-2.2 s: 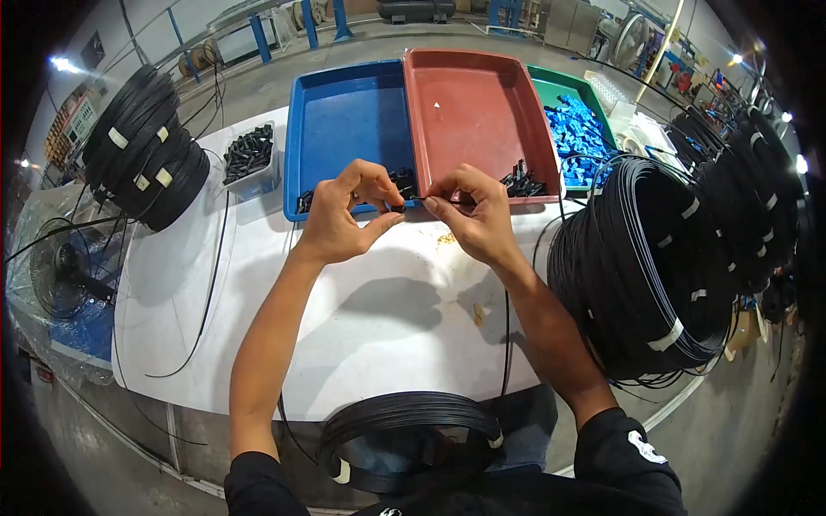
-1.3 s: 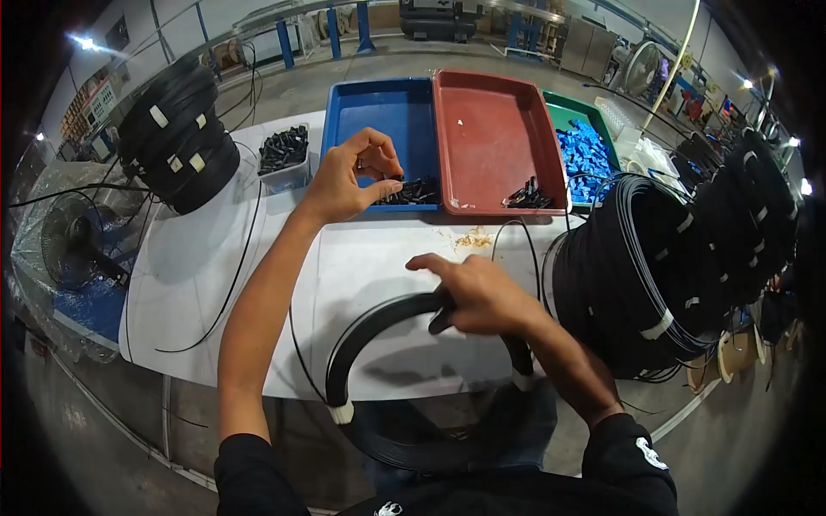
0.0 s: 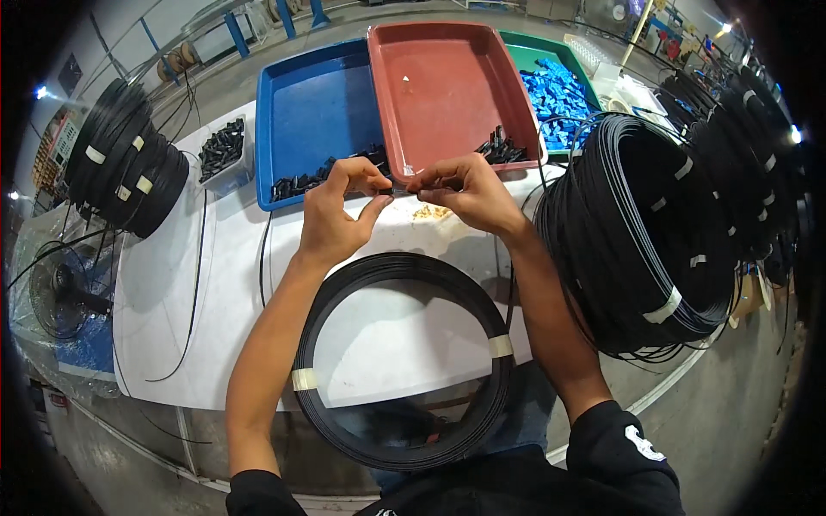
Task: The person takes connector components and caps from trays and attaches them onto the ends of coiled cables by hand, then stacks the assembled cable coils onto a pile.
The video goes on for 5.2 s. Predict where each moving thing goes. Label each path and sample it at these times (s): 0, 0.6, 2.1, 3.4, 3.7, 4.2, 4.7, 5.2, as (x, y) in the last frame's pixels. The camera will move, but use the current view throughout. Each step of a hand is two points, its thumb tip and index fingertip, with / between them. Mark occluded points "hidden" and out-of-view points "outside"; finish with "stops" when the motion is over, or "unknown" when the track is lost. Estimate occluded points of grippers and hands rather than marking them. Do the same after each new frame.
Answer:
small black cap: (386, 192) (380, 210) hidden hidden hidden hidden hidden hidden
left hand: (389, 197)/(373, 171) (386, 215)/(385, 190) (333, 169)/(339, 143) (347, 176)/(360, 166) (335, 185)/(344, 178) (342, 174)/(355, 171) (347, 183)/(354, 179) (369, 167)/(370, 156)
right hand: (420, 197)/(410, 187) (419, 211)/(412, 203) (415, 200)/(400, 191) (395, 209)/(387, 202) (400, 211)/(391, 203) (413, 228)/(394, 215) stops

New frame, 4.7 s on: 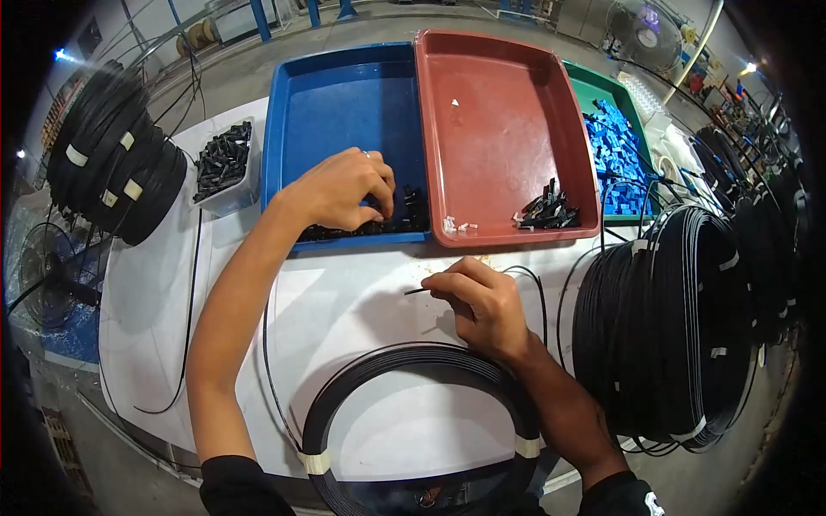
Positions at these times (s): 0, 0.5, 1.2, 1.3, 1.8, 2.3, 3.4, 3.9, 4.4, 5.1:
small black cap: hidden hidden hidden hidden hidden hidden hidden (403, 267) (424, 275) (439, 287)
left hand: (372, 222)/(381, 218) (399, 203)/(402, 191) (396, 212)/(405, 201) (390, 214)/(399, 206) (372, 199)/(370, 190) (383, 209)/(379, 195) (367, 217)/(367, 208) (400, 272)/(390, 268) (415, 276)/(412, 277) (438, 299)/(440, 291)
right hand: (447, 298)/(431, 283) (448, 301)/(429, 283) (444, 304)/(425, 287) (444, 303)/(423, 287) (434, 295)/(421, 287) (436, 277)/(426, 270) (441, 257)/(441, 247) (450, 265)/(448, 252) (446, 280)/(445, 276) (446, 285)/(451, 279)

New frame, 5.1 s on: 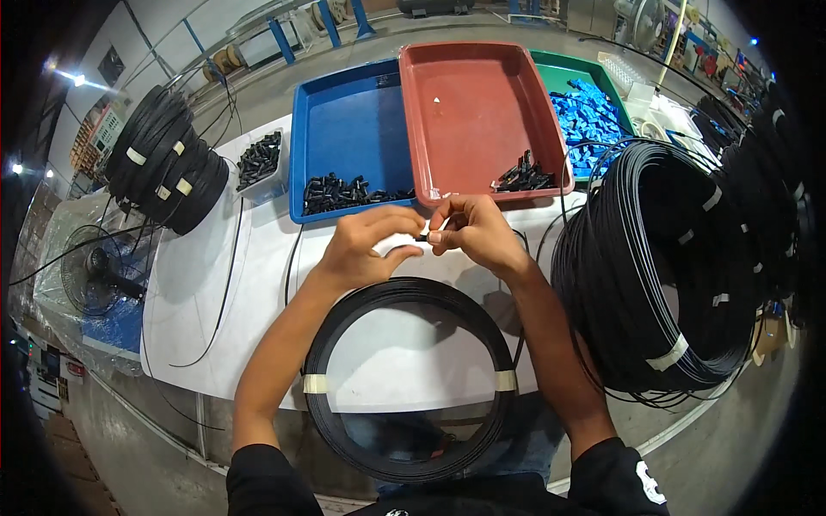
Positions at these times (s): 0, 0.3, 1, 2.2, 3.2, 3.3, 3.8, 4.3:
left hand: (419, 245)/(415, 234) (391, 242)/(387, 215) (384, 239)/(363, 217) (486, 164)/(497, 163) (527, 196)/(545, 187) (520, 192)/(540, 182) (508, 144)/(516, 136) (496, 140)/(503, 122)
right hand: (430, 239)/(434, 234) (424, 242)/(426, 234) (412, 246)/(412, 240) (410, 274)/(402, 261) (415, 277)/(405, 258) (416, 278)/(407, 260) (410, 268)/(402, 257) (408, 263)/(406, 256)

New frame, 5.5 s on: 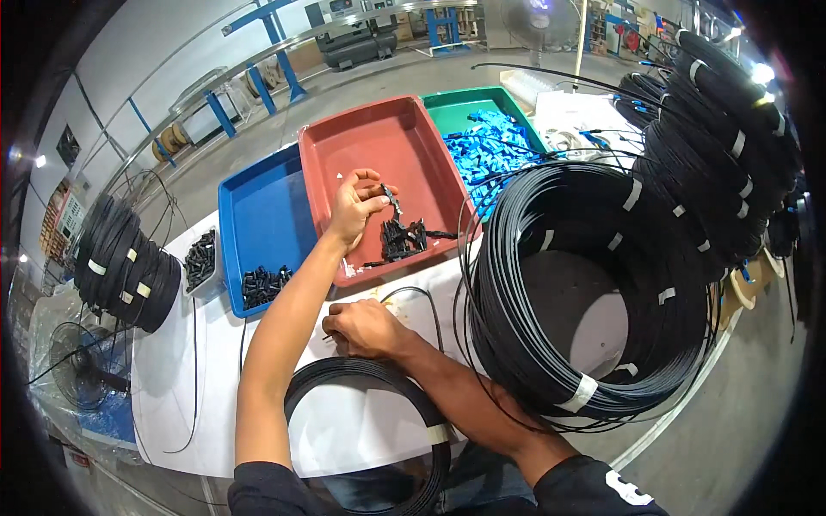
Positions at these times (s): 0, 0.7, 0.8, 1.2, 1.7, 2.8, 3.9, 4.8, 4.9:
black connector body: (391, 200) (373, 205) (369, 208) (367, 215) (388, 221) (311, 307) hidden hidden hidden
left hand: (385, 200)/(375, 175) (370, 205)/(369, 185) (366, 209)/(367, 188) (362, 217)/(362, 192) (380, 230)/(376, 208) (300, 318)/(304, 306) (396, 238)/(397, 225) (378, 215)/(377, 188) (381, 216)/(385, 190)
right hand: (341, 338)/(336, 333) (341, 338)/(338, 333) (342, 338)/(338, 332) (342, 338)/(337, 331) (346, 337)/(339, 332) (351, 316)/(345, 308) (338, 338)/(331, 333) stops

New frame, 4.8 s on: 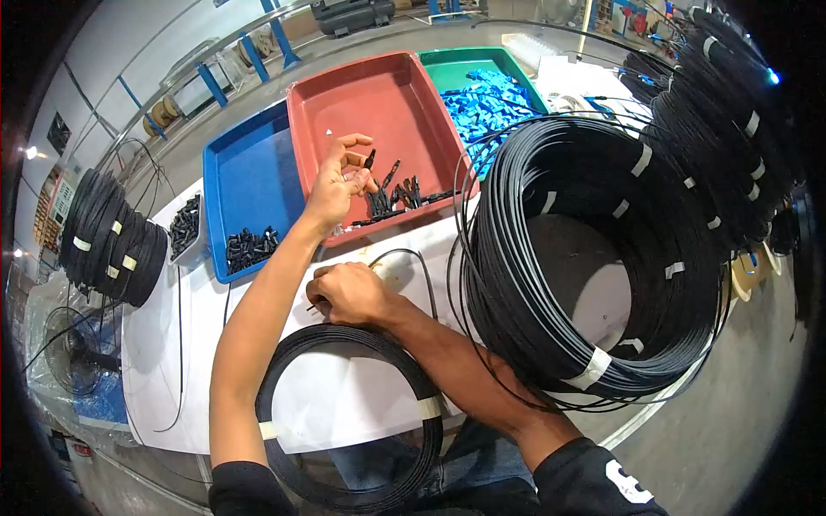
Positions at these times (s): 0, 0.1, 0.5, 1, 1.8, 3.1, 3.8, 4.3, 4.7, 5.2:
coiled black cable with tape bands: (348, 418) (349, 418) (349, 416) (354, 412) (358, 413) (334, 417) (332, 416) (333, 416) stops
small black cap: hidden hidden hidden hidden hidden hidden hidden (317, 316) (306, 311) (299, 311)
black connector body: (369, 161) (371, 163) (365, 186) (289, 243) (277, 312) (295, 322) (291, 328) (289, 322) (290, 312) (290, 313)
left hand: (369, 171)/(368, 143) (372, 173)/(376, 145) (360, 189)/(363, 161) (274, 250)/(263, 213) (268, 325)/(270, 310) (290, 333)/(296, 317) (295, 336)/(293, 322) (292, 331)/(289, 315) (289, 320)/(289, 305) (295, 320)/(291, 304)
right hand: (328, 304)/(322, 301) (328, 305)/(322, 302) (328, 303)/(323, 302) (332, 302)/(329, 299) (338, 291)/(334, 283) (321, 320)/(320, 309) (318, 328)/(307, 318) (317, 324)/(306, 313) (318, 313)/(310, 306) (316, 310)/(304, 311)

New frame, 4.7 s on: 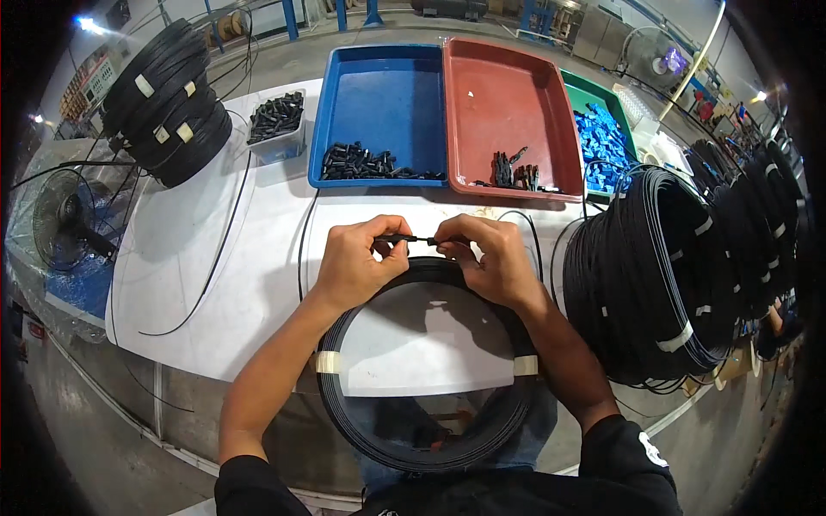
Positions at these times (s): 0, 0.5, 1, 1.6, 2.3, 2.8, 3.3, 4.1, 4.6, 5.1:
black connector body: (401, 239) (407, 239) (412, 246) (416, 247) (423, 258) (419, 248) (419, 267) (408, 253) (416, 254) (412, 258)
left hand: (398, 247)/(402, 231) (411, 247)/(411, 230) (410, 249)/(395, 242) (402, 261)/(395, 260) (416, 267)/(397, 282) (406, 256)/(396, 278) (403, 287)/(392, 279) (398, 266)/(389, 267) (397, 269)/(385, 271) (403, 277)/(395, 281)
right hand: (442, 248)/(444, 237) (441, 244)/(436, 240) (445, 258)/(437, 249) (449, 250)/(441, 247) (455, 261)/(451, 258) (450, 256)/(435, 242) (437, 273)/(441, 263) (421, 264)/(425, 248) (422, 271)/(423, 252) (435, 264)/(429, 256)

